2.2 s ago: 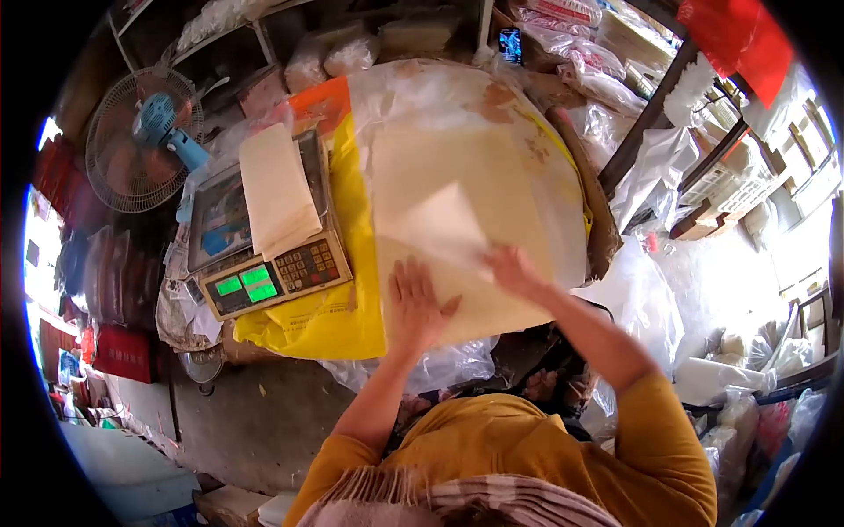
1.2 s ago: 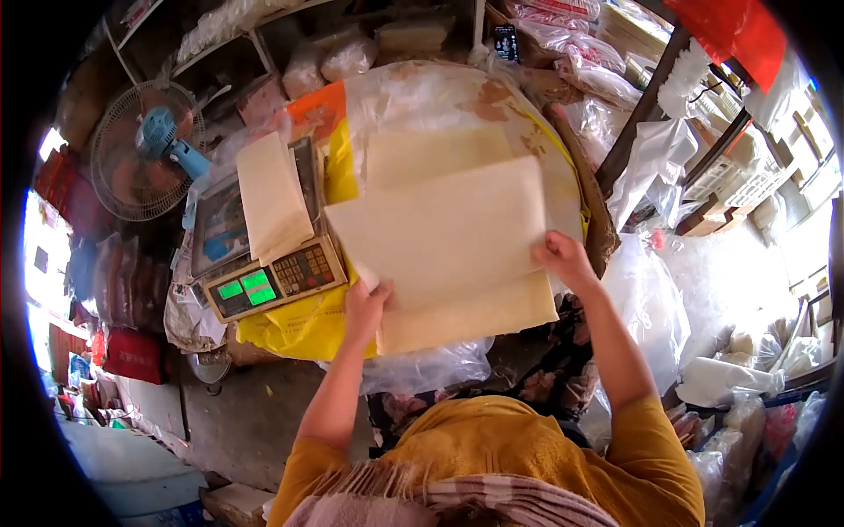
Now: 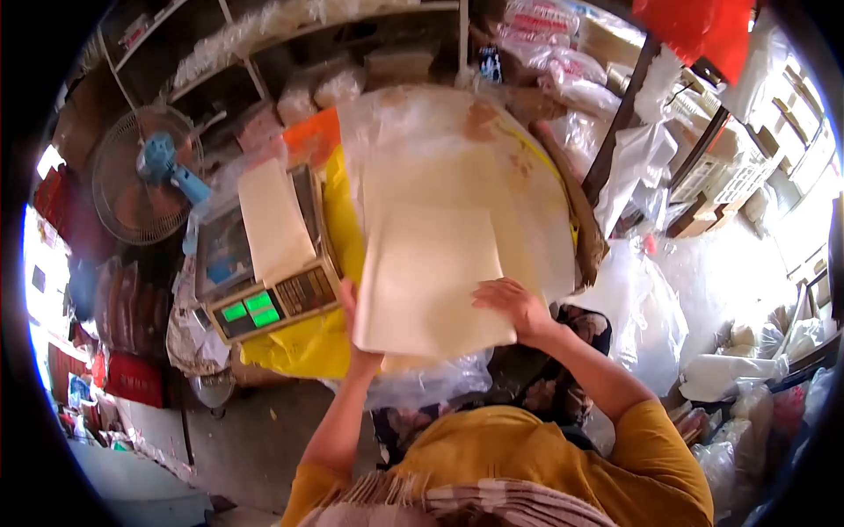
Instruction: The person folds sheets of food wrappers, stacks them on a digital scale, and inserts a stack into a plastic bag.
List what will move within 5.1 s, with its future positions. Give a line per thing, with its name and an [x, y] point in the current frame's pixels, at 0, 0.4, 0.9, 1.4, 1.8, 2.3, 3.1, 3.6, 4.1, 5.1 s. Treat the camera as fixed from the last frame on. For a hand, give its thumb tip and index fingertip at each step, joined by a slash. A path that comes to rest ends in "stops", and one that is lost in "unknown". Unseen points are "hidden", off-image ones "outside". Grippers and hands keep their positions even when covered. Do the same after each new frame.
cream food wrapper sheet: [433, 281] [439, 271] [445, 286] [449, 269] [464, 279] [269, 207] [272, 216] stops
left hand: [389, 309]/[355, 276] [421, 314]/[399, 278] [395, 301]/[380, 281] [420, 285]/[407, 263] [448, 315]/[427, 294] [257, 233]/[247, 215] unknown
right hand: [493, 321]/[479, 304] [491, 286]/[499, 263] [503, 284]/[507, 274] [478, 276]/[475, 245] [472, 291]/[472, 275] [458, 288]/[450, 273] [648, 230]/[631, 179] [585, 276]/[572, 244] [432, 354]/[432, 351] [446, 340]/[435, 319]

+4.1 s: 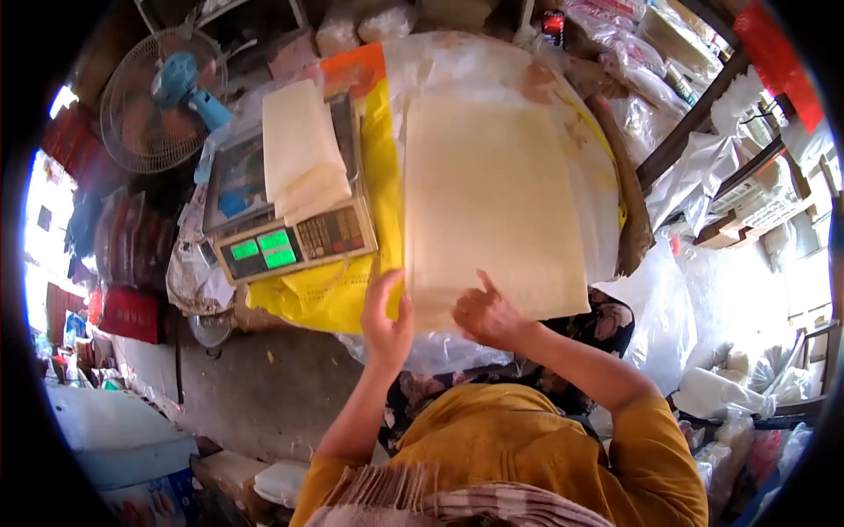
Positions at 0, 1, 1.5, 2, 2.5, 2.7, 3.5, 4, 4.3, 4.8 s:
cream food wrapper sheet: [491, 208] [493, 196] [548, 127] [502, 226] [499, 219] [498, 215] [493, 248] [486, 227] [491, 237] [483, 222]
left hand: [405, 297]/[400, 275] [465, 309]/[459, 288] [480, 308]/[462, 266] [418, 291]/[421, 283] [475, 291]/[466, 250] [474, 291]/[465, 252] [432, 291]/[432, 263] [455, 284]/[459, 249] [444, 240]/[425, 211] [461, 248]/[415, 217]
right hand: [465, 321]/[465, 319] [483, 309]/[476, 284] [602, 214]/[586, 186] [599, 317]/[597, 306] [570, 233]/[580, 214] [550, 243]/[562, 211] [541, 311]/[533, 292] [530, 282]/[533, 232] [550, 249]/[559, 244] [517, 255]/[530, 231]

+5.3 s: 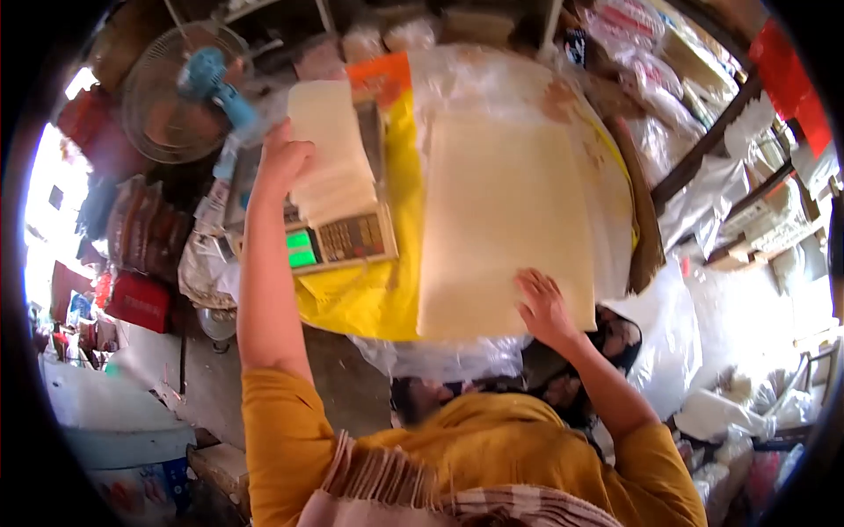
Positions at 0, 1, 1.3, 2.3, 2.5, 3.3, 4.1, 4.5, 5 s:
cream food wrapper sheet: [504, 224] [509, 214] [512, 208] [538, 274] [515, 215] [520, 217] [508, 236] [509, 262] [509, 249]
left hand: [308, 150]/[311, 128] [434, 310]/[437, 277] [495, 311]/[477, 266] [445, 286]/[442, 279] [442, 247]/[432, 239] [454, 281]/[465, 253] [478, 293]/[475, 250] [456, 281]/[452, 265] [486, 245]/[479, 220]
right hand: [521, 301]/[520, 280] [506, 249]/[504, 254] [510, 271]/[504, 250] [662, 287]/[625, 270] [584, 245]/[586, 239] [525, 271]/[520, 240] [551, 272]/[566, 250] [557, 302]/[558, 265] [543, 249]/[554, 218]

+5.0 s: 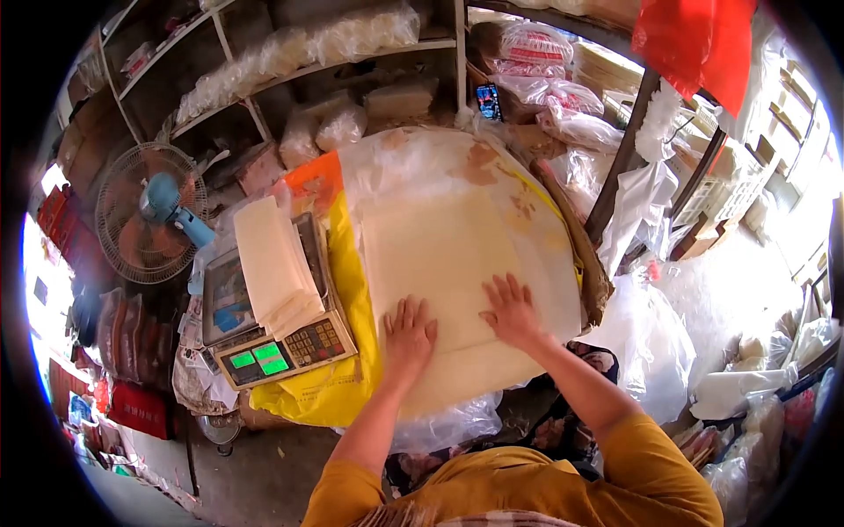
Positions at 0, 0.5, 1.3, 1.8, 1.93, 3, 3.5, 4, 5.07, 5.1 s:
cream food wrapper sheet: [455, 323] [470, 334] [275, 263] stops
cream food wrapper sheet: hidden hidden [442, 313] [445, 306] [448, 302] [451, 318] [453, 299] [448, 305] [452, 316] [452, 316]
left hand: [433, 324]/[422, 303] [457, 365]/[442, 338] [263, 278]/[257, 249] [348, 351]/[354, 342] [412, 386]/[418, 375] [417, 397]/[418, 375] [407, 346]/[387, 323] [423, 369]/[418, 345] [438, 369]/[425, 337] [440, 372]/[429, 339]
right hand: [487, 315]/[489, 284] [485, 341]/[487, 330] [464, 368]/[456, 358] [447, 359]/[447, 366] [452, 357]/[451, 361] [516, 390]/[495, 374] [528, 308]/[527, 296] [496, 337]/[492, 313] [504, 334]/[512, 314] [502, 335]/[510, 308]

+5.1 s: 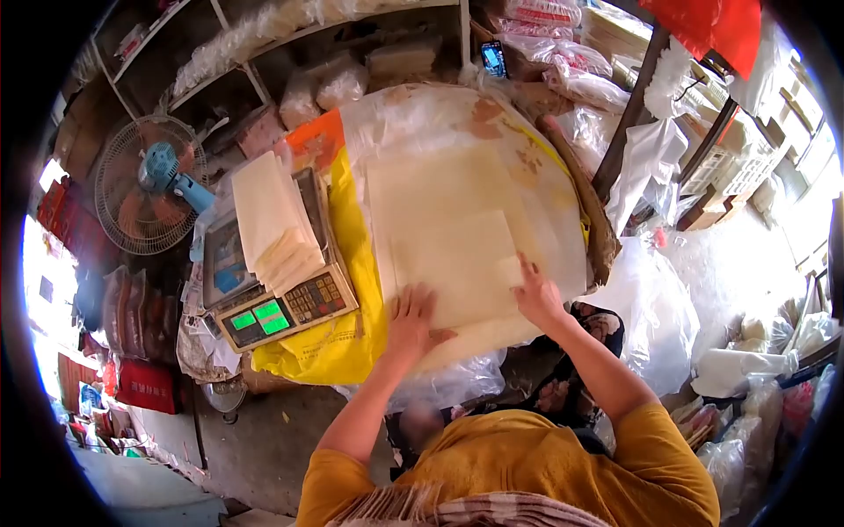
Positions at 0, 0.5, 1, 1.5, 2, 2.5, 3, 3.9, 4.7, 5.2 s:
cream food wrapper sheet: [455, 267] [461, 268] [454, 269] [273, 210] stops
cream food wrapper sheet: hidden hidden hidden [448, 261] [450, 254] [450, 254] [456, 243] [448, 271] [455, 267] [430, 279]
left hand: [443, 326]/[432, 291] [426, 277]/[405, 257] [443, 287]/[407, 265] [263, 215]/[250, 192] [280, 248]/[270, 227] [383, 346]/[386, 341] [449, 344]/[431, 314] [424, 344]/[418, 334] [431, 339]/[428, 314] [383, 305]/[353, 284]
right hand: [506, 289]/[515, 261] [512, 264]/[526, 264] [484, 293]/[490, 261] [480, 325]/[477, 302] [449, 347]/[449, 341] [449, 348]/[449, 337] [461, 322]/[459, 308] [518, 324]/[508, 311] [477, 299]/[473, 274] [494, 315]/[464, 302]

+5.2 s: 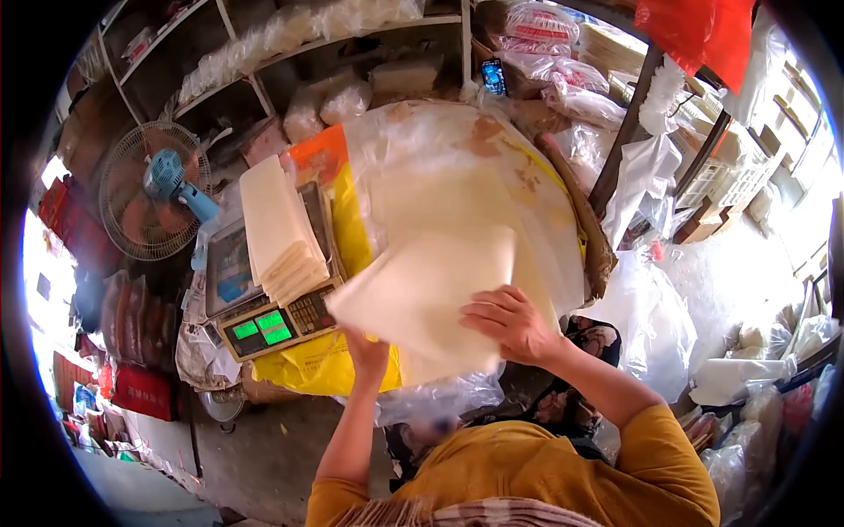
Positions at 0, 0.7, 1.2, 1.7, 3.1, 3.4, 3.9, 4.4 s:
cream food wrapper sheet: [433, 292] [455, 288] [461, 277] [466, 262] [282, 217] stops
cream food wrapper sheet: hidden hidden [440, 203] [440, 203] [454, 250] [461, 261] [465, 250] [459, 201]
left hand: [385, 318]/[357, 297] [424, 333]/[420, 307] [433, 291]/[421, 269] [440, 296]/[425, 276] [285, 263]/[291, 245] [417, 342]/[430, 339] [521, 316]/[536, 284] [522, 334]/[530, 328]
right hand: [494, 327]/[466, 314] [504, 331]/[491, 286] [502, 262]/[515, 257] [504, 273]/[521, 258] [508, 319]/[509, 311] [504, 298]/[511, 296] [496, 263]/[502, 261] [533, 168]/[520, 157]

